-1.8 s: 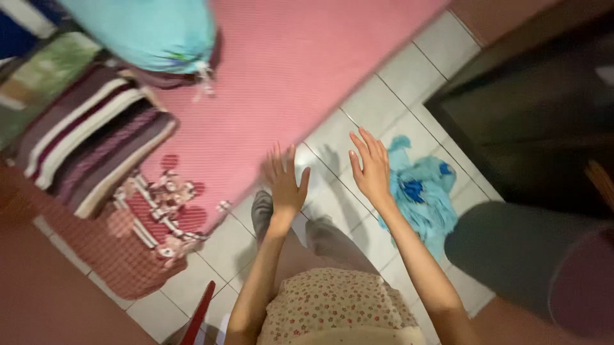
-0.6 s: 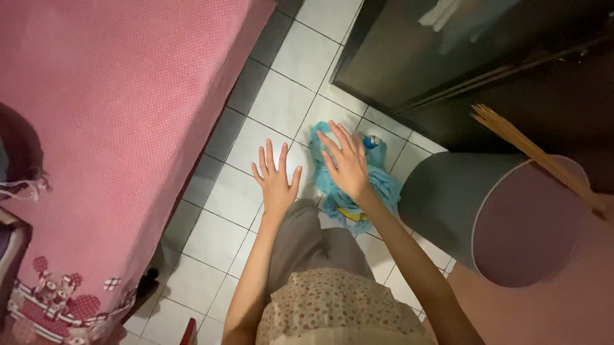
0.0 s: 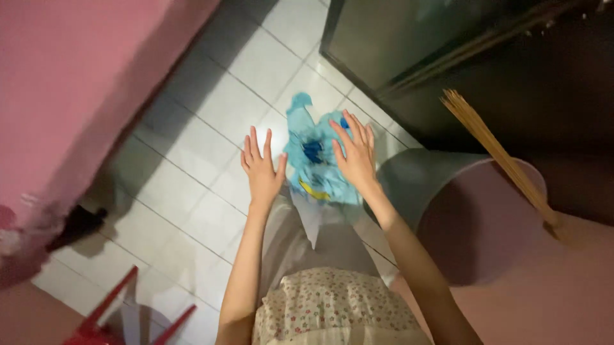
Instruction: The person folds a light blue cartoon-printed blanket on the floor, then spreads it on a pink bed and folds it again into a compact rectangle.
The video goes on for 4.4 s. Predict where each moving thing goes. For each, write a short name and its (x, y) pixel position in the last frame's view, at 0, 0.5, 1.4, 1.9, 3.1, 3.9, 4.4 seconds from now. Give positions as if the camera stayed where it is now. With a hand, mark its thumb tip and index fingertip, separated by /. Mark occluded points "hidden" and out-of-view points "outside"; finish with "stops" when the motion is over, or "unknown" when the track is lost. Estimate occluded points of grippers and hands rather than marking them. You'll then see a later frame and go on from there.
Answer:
light blue cartoon-printed blanket: (317, 156) (317, 156) (323, 157) (325, 153) (341, 213) (349, 187) (316, 161)
left hand: (286, 155)/(270, 131) (316, 184)/(305, 165) (308, 181)/(309, 178) (306, 170)/(306, 171) (339, 173)/(342, 166) (282, 160)/(275, 148) (212, 136)/(210, 136)
right hand: (334, 142)/(330, 123) (355, 173)/(355, 158) (329, 182)/(329, 183) (320, 186)/(328, 178) (354, 193)/(344, 175) (412, 166)/(412, 155) (392, 120)/(394, 107)

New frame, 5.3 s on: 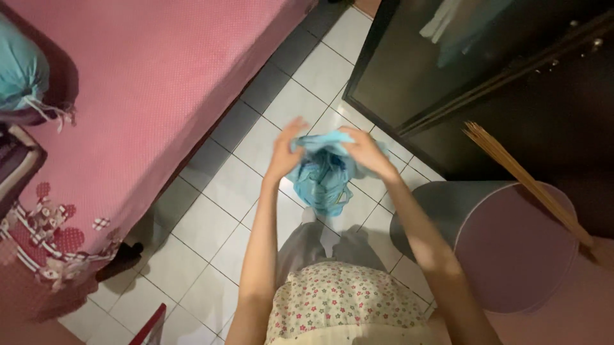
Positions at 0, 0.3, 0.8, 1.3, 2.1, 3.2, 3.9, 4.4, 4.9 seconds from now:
light blue cartoon-printed blanket: (323, 172) (319, 171) (301, 164) (313, 179) (331, 166) (325, 167) (314, 168) (296, 168) (278, 143)
left hand: (299, 147)/(308, 124) (303, 143)/(305, 142) (217, 142)/(218, 142) (329, 167)/(321, 146) (323, 163)/(316, 147) (286, 158)/(262, 156) (271, 163)/(272, 156) (289, 151)/(288, 140) (213, 124)/(218, 117)
right hand: (336, 144)/(331, 131) (323, 151)/(328, 146) (361, 157)/(360, 152) (331, 155)/(321, 146) (345, 138)/(344, 126) (342, 156)/(339, 153) (354, 150)/(350, 143) (294, 142)/(281, 132) (333, 125)/(329, 121)

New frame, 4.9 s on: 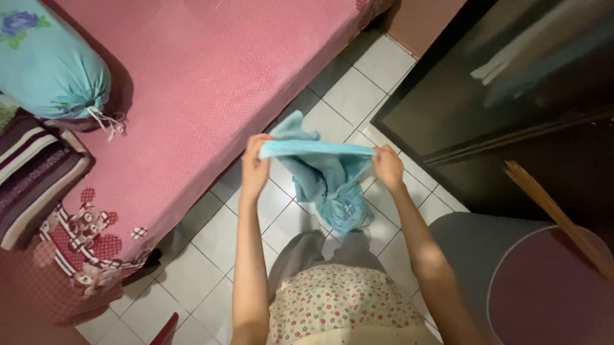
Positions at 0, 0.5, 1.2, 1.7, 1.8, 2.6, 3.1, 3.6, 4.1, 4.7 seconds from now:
light blue cartoon-printed blanket: (324, 172) (330, 184) (325, 177) (328, 188) (328, 188) (323, 193) (328, 177) (341, 180) (323, 174) (335, 174)
left hand: (270, 153)/(277, 146) (330, 159)/(332, 150) (262, 164)/(258, 158) (307, 162)/(309, 159) (299, 160)/(303, 159) (320, 176)/(322, 167) (318, 164)/(317, 158) (321, 144)/(323, 142) (219, 151)/(216, 146) (327, 156)/(326, 156)
right hand: (376, 156)/(371, 152) (330, 156)/(329, 150) (376, 148)/(368, 134) (346, 165)/(342, 159) (352, 164)/(347, 161) (330, 170)/(318, 156) (337, 146)/(334, 140) (340, 164)/(342, 157) (364, 169)/(363, 171) (338, 149)/(337, 151)

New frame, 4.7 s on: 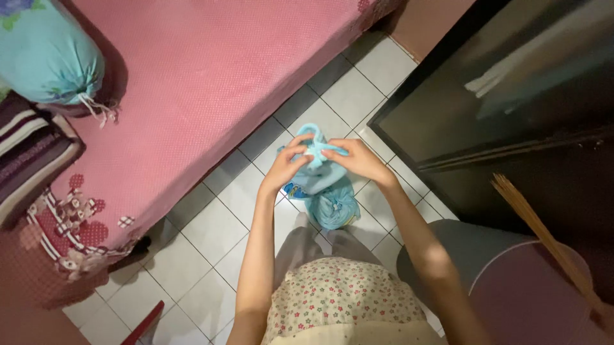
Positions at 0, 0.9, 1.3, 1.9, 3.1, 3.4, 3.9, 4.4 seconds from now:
light blue cartoon-printed blanket: (319, 179) (299, 179) (301, 169) (309, 188) (323, 188) (325, 180) (350, 194) (344, 185)
left hand: (314, 160)/(312, 161) (227, 134)/(229, 131) (260, 153)/(262, 156) (294, 152)/(291, 157) (322, 158)/(320, 161) (290, 139)/(289, 143) (357, 166)/(356, 170) (346, 138)/(342, 145)
right hand: (324, 155)/(322, 157) (338, 189)/(342, 183) (340, 156)/(338, 145) (320, 171)/(323, 170) (328, 187)/(340, 186) (363, 182)/(363, 178) (367, 172)/(365, 162) (360, 178)/(361, 174)

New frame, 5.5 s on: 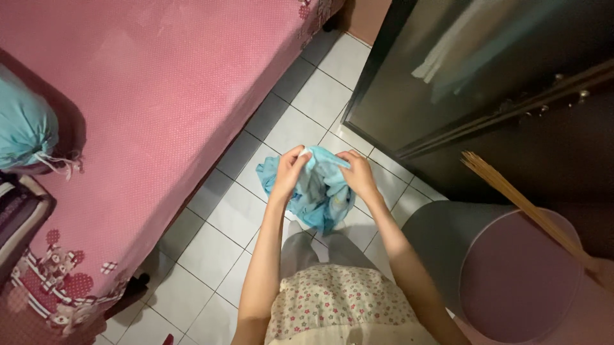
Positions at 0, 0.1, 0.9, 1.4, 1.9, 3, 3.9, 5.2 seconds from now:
light blue cartoon-printed blanket: (317, 188) (315, 186) (315, 188) (313, 187) (316, 180) (323, 193) (328, 185) (299, 197)
left hand: (310, 154)/(304, 163) (304, 152)/(300, 158) (313, 167)/(314, 173) (302, 145)/(298, 153) (289, 149)/(293, 154) (332, 168)/(328, 175) (296, 135)/(296, 144) (297, 174)/(299, 173)
right hand: (339, 169)/(335, 158) (346, 167)/(341, 154) (333, 163)/(329, 157) (344, 179)/(348, 178) (344, 164)/(345, 154) (358, 180)/(353, 168) (380, 186)/(385, 185) (311, 180)/(307, 173)

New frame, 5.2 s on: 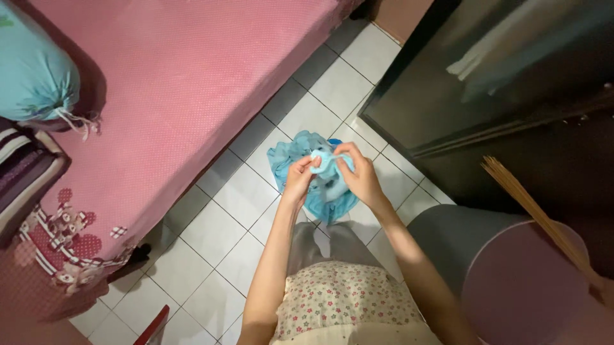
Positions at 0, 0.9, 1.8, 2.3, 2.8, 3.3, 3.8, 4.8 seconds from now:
light blue cartoon-printed blanket: (322, 180) (301, 180) (310, 172) (324, 163) (322, 164) (321, 169) (307, 162) (304, 163)
left hand: (321, 157)/(323, 157) (299, 159)/(303, 153) (315, 160)/(313, 157) (311, 181)/(308, 182) (265, 155)/(261, 154) (326, 155)/(320, 131) (305, 141)/(308, 139) (305, 151)/(297, 147)
right hand: (339, 164)/(336, 156) (297, 157)/(300, 153) (319, 142)/(320, 137) (374, 110)/(374, 104) (425, 119)/(425, 117) (323, 137)/(321, 126) (308, 152)/(318, 117) (307, 148)/(307, 144)

